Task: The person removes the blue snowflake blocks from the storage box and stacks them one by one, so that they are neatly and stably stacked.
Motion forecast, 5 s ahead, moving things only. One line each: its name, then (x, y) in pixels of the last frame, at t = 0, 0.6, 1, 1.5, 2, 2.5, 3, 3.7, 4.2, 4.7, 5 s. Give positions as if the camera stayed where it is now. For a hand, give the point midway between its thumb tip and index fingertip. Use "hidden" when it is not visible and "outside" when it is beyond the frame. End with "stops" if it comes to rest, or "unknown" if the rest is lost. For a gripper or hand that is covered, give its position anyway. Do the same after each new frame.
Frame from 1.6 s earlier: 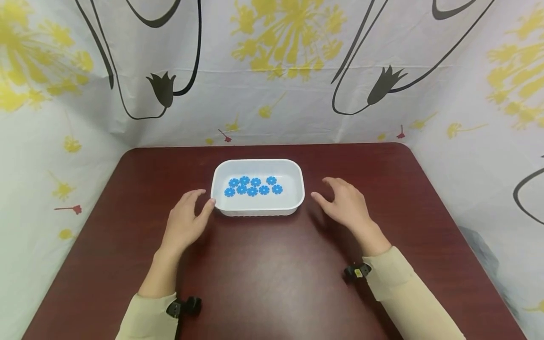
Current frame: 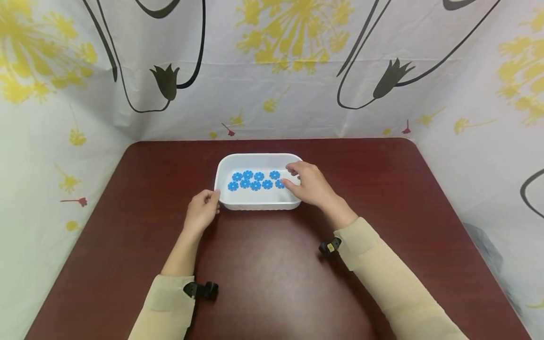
blue snowflake block: (280, 184) (280, 184) (280, 184) (280, 182) (280, 183) (279, 183) (276, 181) (282, 175) (287, 172) (295, 168) (301, 168)
right hand: (289, 175) (281, 176) (281, 181) (285, 183) (286, 182) (286, 186) (283, 186) (286, 179) (293, 175) (302, 171) (307, 171)

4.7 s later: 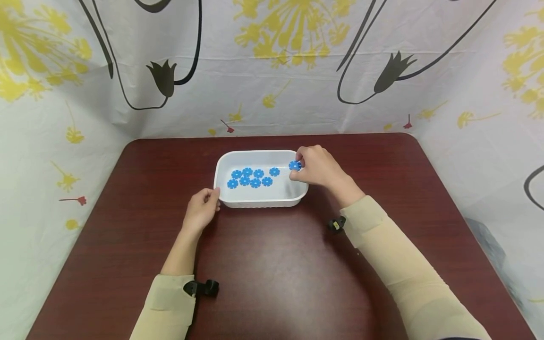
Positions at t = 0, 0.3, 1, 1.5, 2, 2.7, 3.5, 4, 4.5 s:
blue snowflake block: (295, 165) (301, 165) (312, 166) (318, 168) (319, 175) (317, 179) stops
right hand: (302, 168) (307, 167) (317, 168) (325, 170) (324, 177) (324, 178) (313, 156) (299, 154) (282, 163)

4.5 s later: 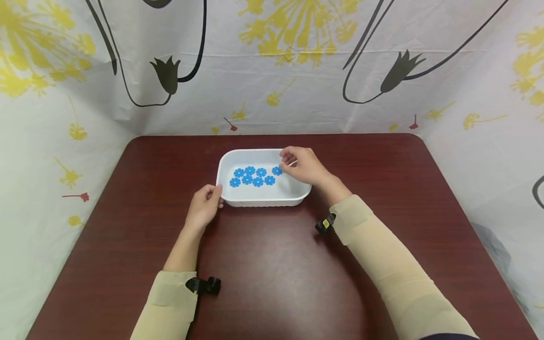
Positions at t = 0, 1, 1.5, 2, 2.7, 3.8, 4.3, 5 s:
right hand: (285, 162) (274, 178) (273, 182) (274, 182) (276, 184) (280, 190) (280, 190) (283, 185)

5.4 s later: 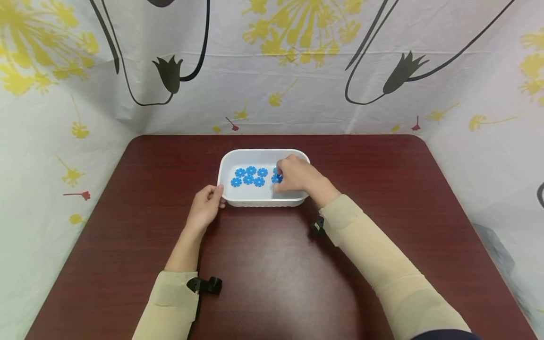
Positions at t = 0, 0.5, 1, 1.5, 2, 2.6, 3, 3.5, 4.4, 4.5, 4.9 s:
blue snowflake block: (277, 178) (285, 175) (292, 171) (301, 169) (310, 168) (322, 168) (324, 174) (323, 178) stops
right hand: (284, 182) (291, 177) (299, 174) (309, 171) (318, 170) (328, 171) (331, 176) (330, 180) (330, 180) (329, 177) (326, 162)

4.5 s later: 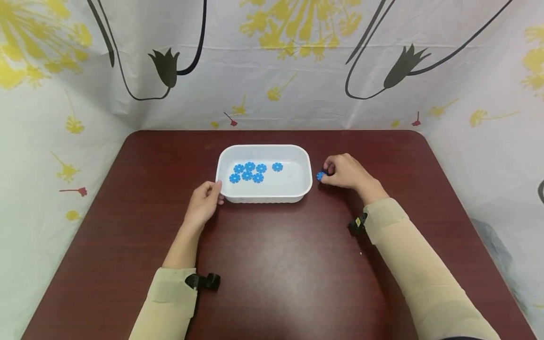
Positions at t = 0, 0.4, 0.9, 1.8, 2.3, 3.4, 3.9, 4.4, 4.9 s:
right hand: (329, 174) (325, 158) (312, 150) (285, 153) (282, 162) (283, 176) (283, 176) (284, 171) (289, 167)

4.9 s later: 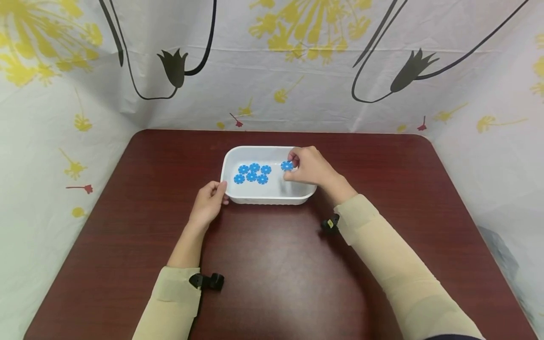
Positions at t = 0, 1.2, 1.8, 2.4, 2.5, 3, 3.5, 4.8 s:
blue snowflake block: (286, 165) (315, 161) (328, 165) (329, 175) stops
right hand: (294, 169) (321, 163) (334, 167) (336, 178) (336, 178) (335, 179) (334, 179) (299, 149)

